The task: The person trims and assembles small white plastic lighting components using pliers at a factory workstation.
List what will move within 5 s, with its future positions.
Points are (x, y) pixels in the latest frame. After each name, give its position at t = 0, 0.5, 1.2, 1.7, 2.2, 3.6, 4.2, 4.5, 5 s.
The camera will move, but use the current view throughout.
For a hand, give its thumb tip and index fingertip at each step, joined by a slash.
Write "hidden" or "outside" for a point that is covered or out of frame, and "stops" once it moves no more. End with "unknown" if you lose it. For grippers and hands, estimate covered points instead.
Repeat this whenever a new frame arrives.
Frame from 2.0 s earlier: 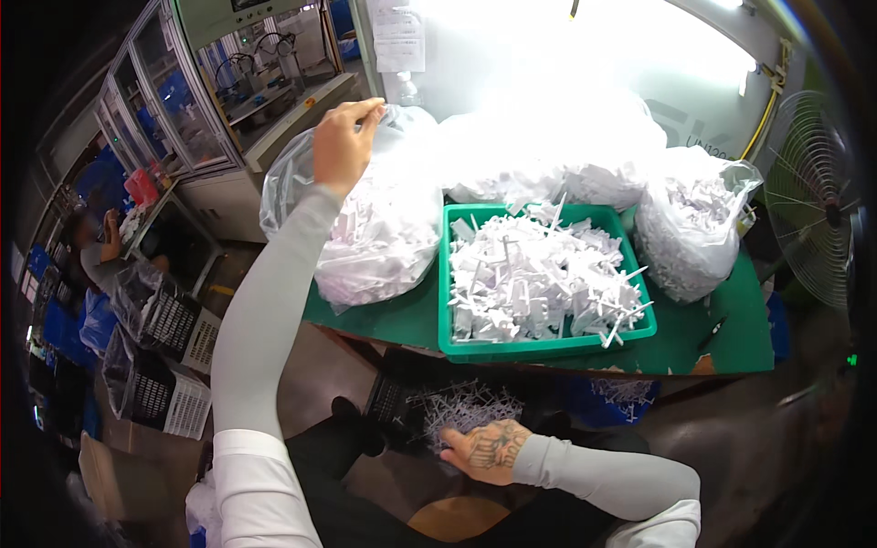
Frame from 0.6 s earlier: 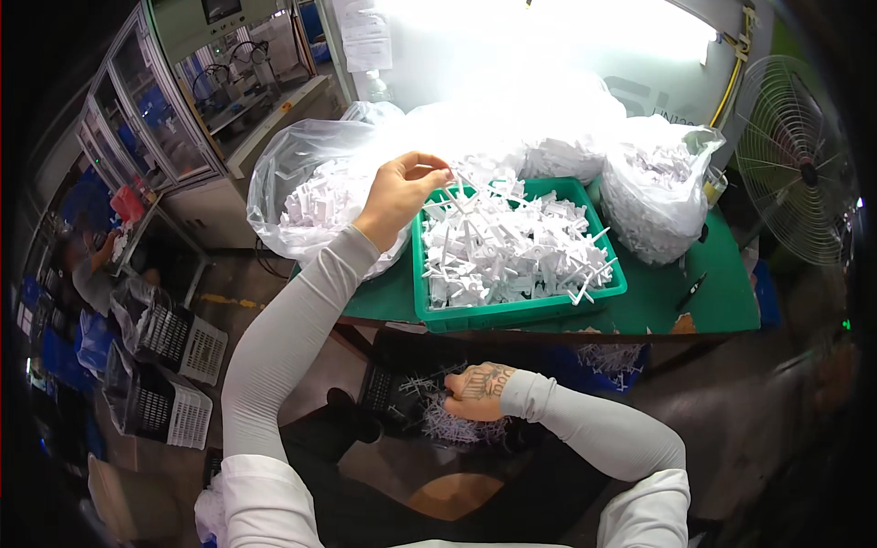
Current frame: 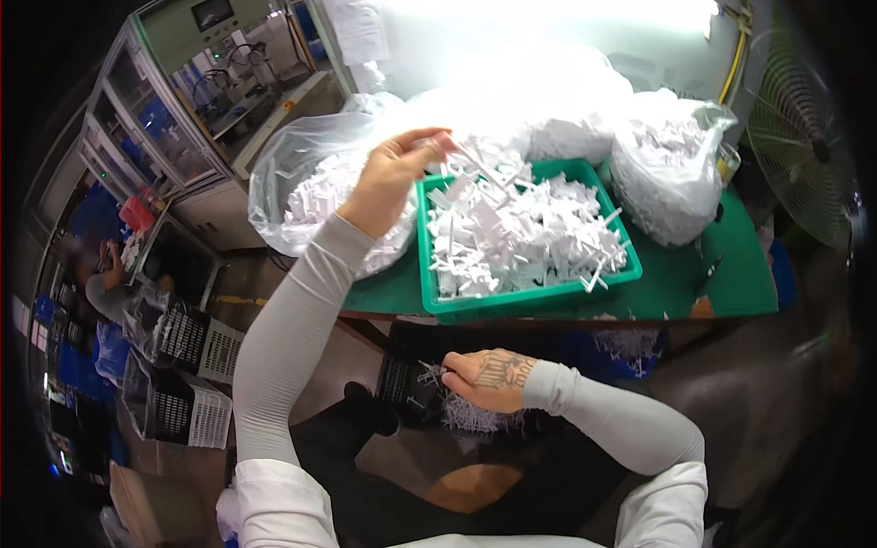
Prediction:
yellow-handled cutting pliers: hidden (500, 282) (482, 313) (476, 319) (453, 332) (453, 334) (450, 344) (454, 328) (454, 332)
white plastic sprue with parts: (480, 167) (428, 273) (418, 323) (384, 258) (398, 269) (406, 273) (399, 280) (402, 278) (429, 287)
left hand: (441, 136)/(454, 131) (404, 222)/(414, 214) (389, 294)/(367, 261) (401, 315)/(396, 303) (407, 328)/(410, 312) (409, 327)/(412, 309) (378, 303)/(397, 300) (383, 310)/(410, 305) (406, 328)/(426, 316)
right hand: (449, 381)/(452, 373) (463, 308)/(464, 287) (445, 361)/(461, 339) (486, 308)/(467, 294) (458, 341)/(449, 327) (459, 344)/(456, 330) (454, 356)/(450, 337) (463, 335)/(462, 298) (461, 342)/(461, 297)

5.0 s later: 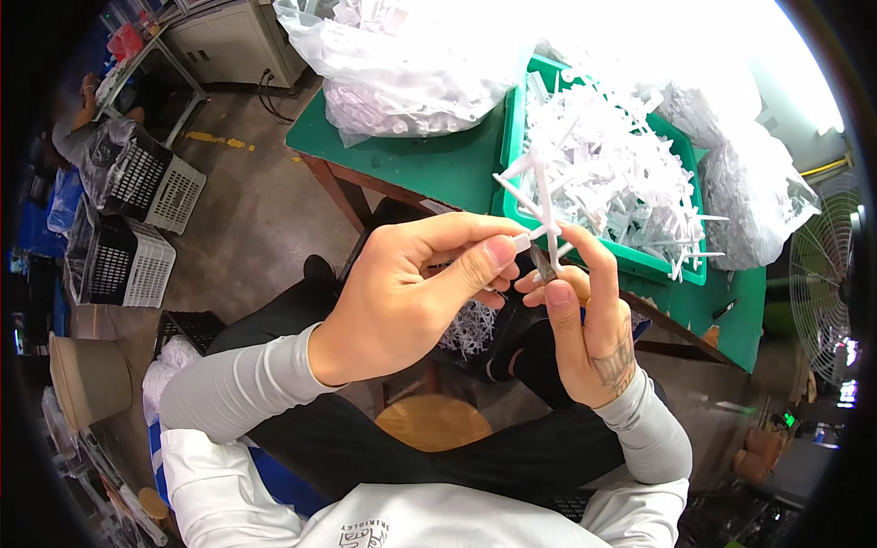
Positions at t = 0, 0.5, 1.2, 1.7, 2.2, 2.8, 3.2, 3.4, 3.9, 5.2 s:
yellow-handled cutting pliers: (544, 267) (542, 272) (505, 297) hidden hidden hidden (498, 264) (496, 267) (574, 249) (532, 284)
white plastic sprue with parts: (543, 195) (551, 224) (503, 259) hidden hidden hidden hidden hidden hidden hidden
white plastic sprue with parts: hidden hidden hidden hidden (581, 71) (582, 26) (582, 85) (586, 95) (575, 61) (506, 184)
left hand: (504, 245)/(522, 233) (508, 256)/(525, 251) (420, 100)/(444, 101) outside outside (576, 18)/(579, 11) (584, 80)/(568, 63) (574, 99)/(559, 78) (536, 60)/(544, 43) (502, 257)/(508, 238)
right hand: (552, 285)/(569, 225) (558, 286)/(553, 247) (510, 313)/(512, 292) (460, 366)/(457, 334) (472, 358)/(480, 347) (477, 319)/(488, 310) (492, 276)/(497, 262) (492, 279)/(496, 266) (555, 254)/(545, 244) (544, 294)/(525, 271)

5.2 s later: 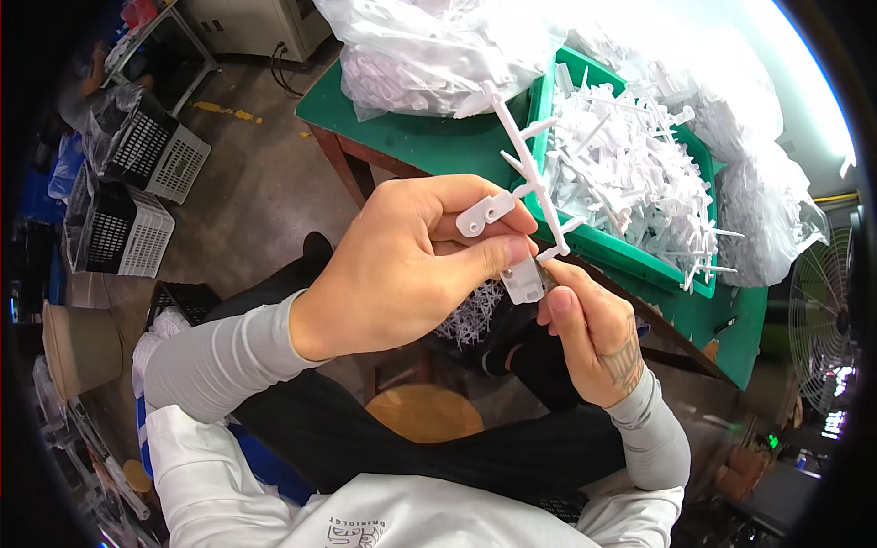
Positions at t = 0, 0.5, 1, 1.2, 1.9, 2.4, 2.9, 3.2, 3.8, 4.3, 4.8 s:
yellow-handled cutting pliers: (547, 279) (545, 272) (593, 262) (561, 264) (563, 258) (487, 311) (471, 355) (557, 352) (523, 256) (548, 270) (553, 273)
white plastic sprue with parts: (530, 171) (534, 167) (560, 189) (577, 210) (576, 217) (457, 275) (442, 343) hidden hidden hidden hidden
white plastic sprue with parts: hidden hidden hidden hidden hidden hidden (567, 112) (567, 112) (545, 35) (545, 158) (556, 169)
left hand: (523, 248)/(530, 229) (523, 233)/(518, 215) (509, 202)/(521, 209) (521, 235)/(533, 239) (532, 252)/(538, 265) outside outside outside (584, 107)/(578, 76) (533, 250)/(552, 211) (530, 264)/(547, 230)
right hand: (559, 291)/(540, 265) (550, 286)/(540, 264) (601, 274)/(598, 219) (580, 276)/(571, 223) (569, 277)/(562, 257) (492, 329)/(502, 317) (467, 367)/(481, 356) (472, 355)/(481, 342) (541, 280)/(530, 264) (553, 288)/(541, 256) (556, 288)/(538, 262)

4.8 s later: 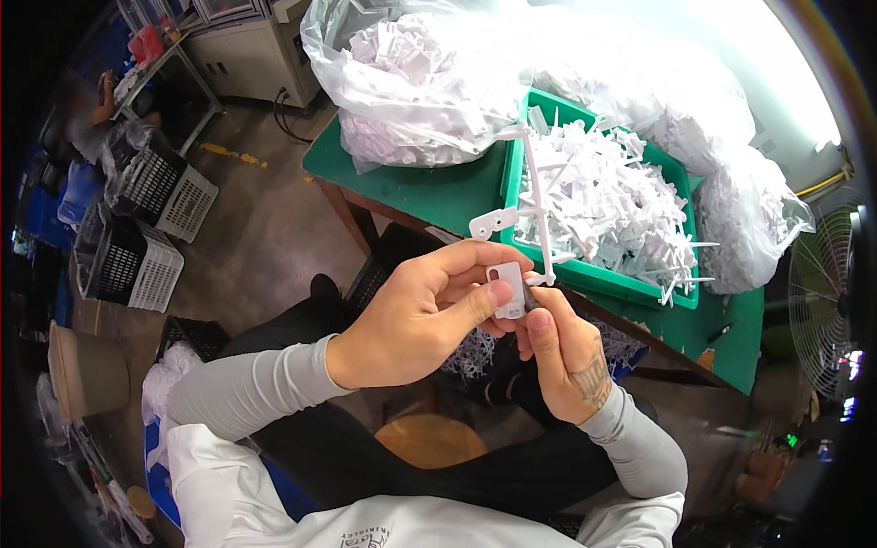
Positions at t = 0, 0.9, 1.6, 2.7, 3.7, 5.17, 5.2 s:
yellow-handled cutting pliers: (530, 300) (548, 294) (533, 296) (450, 336) (631, 282) (522, 281) (521, 280)
white plastic sprue with parts: (537, 205) (551, 241) (548, 256) (409, 305) hidden hidden hidden
white plastic sprue with parts: hidden hidden hidden hidden (584, 193) (531, 191) (533, 189)
left hand: (504, 292)/(520, 262) (493, 258)/(507, 256) (501, 279)/(517, 275) (472, 7)/(461, 6) (551, 186)/(562, 159) (496, 265)/(490, 238) (497, 265)/(492, 238)
right hand: (533, 312)/(517, 292) (559, 308)/(565, 252) (543, 310)/(533, 289) (455, 352)/(474, 343) (577, 284)/(603, 249) (527, 295)/(513, 276) (526, 294)/(513, 276)

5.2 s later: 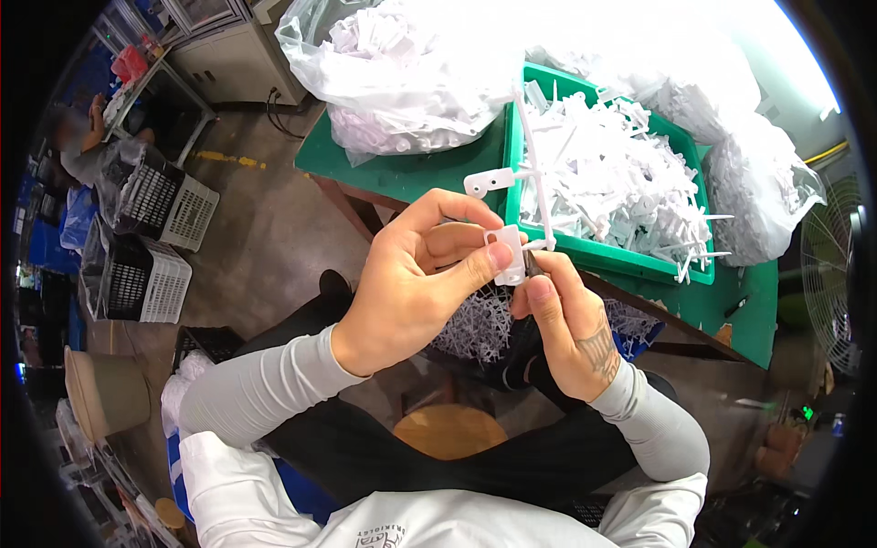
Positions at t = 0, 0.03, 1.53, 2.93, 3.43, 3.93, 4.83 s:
yellow-handled cutting pliers: (532, 267) (531, 265) (548, 266) (491, 314) (488, 327) (515, 311) (587, 265)
white plastic sprue with parts: (534, 171) (537, 168) (561, 225) (466, 272) (472, 301) hidden hidden
white plastic sprue with parts: hidden hidden hidden hidden hidden (604, 85) (502, 136)
left hand: (503, 253)/(495, 224) (504, 253)/(496, 224) (500, 254)/(508, 255) outside (577, 16)/(571, 15) (595, 79)/(593, 69) (497, 223)/(498, 206)
right hand: (537, 281)/(522, 261) (537, 281)/(522, 262) (546, 284)/(549, 232) (486, 329)/(503, 316) (484, 338)/(500, 322) (489, 325)/(498, 313) (594, 263)/(568, 240)

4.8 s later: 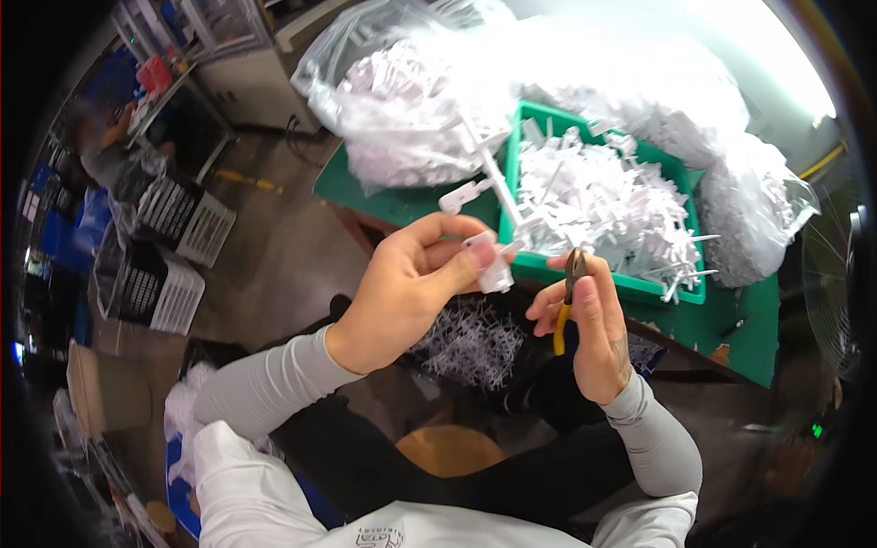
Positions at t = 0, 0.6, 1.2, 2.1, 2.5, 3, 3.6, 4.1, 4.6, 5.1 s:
yellow-handled cutting pliers: (570, 285) (520, 300) (524, 295) (533, 292) (529, 291) (491, 314) (514, 366) (532, 349) (555, 325) (588, 290)
white plastic sprue with parts: (492, 171) (515, 212) (504, 212) (546, 262) (536, 258) (479, 273) hidden hidden hidden hidden
white plastic sprue with parts: hidden hidden hidden hidden hidden hidden hidden (544, 144) (609, 122) (534, 243)
left hand: (486, 247)/(489, 233) (492, 284)/(497, 268) (467, 234)/(484, 240) (502, 288)/(518, 281) (498, 281)/(513, 286) (421, 38)/(427, 45) (538, 20)/(532, 18) (544, 138)/(547, 129) (581, 144)/(600, 140) (463, 188)/(459, 169)
right hand: (576, 282)/(554, 264) (520, 314)/(513, 289) (524, 313)/(523, 285) (531, 308)/(534, 283) (523, 304)/(530, 288) (491, 329)/(511, 324) (492, 371)/(511, 361) (471, 368)/(486, 348) (481, 364)/(491, 339) (539, 301)/(556, 283)

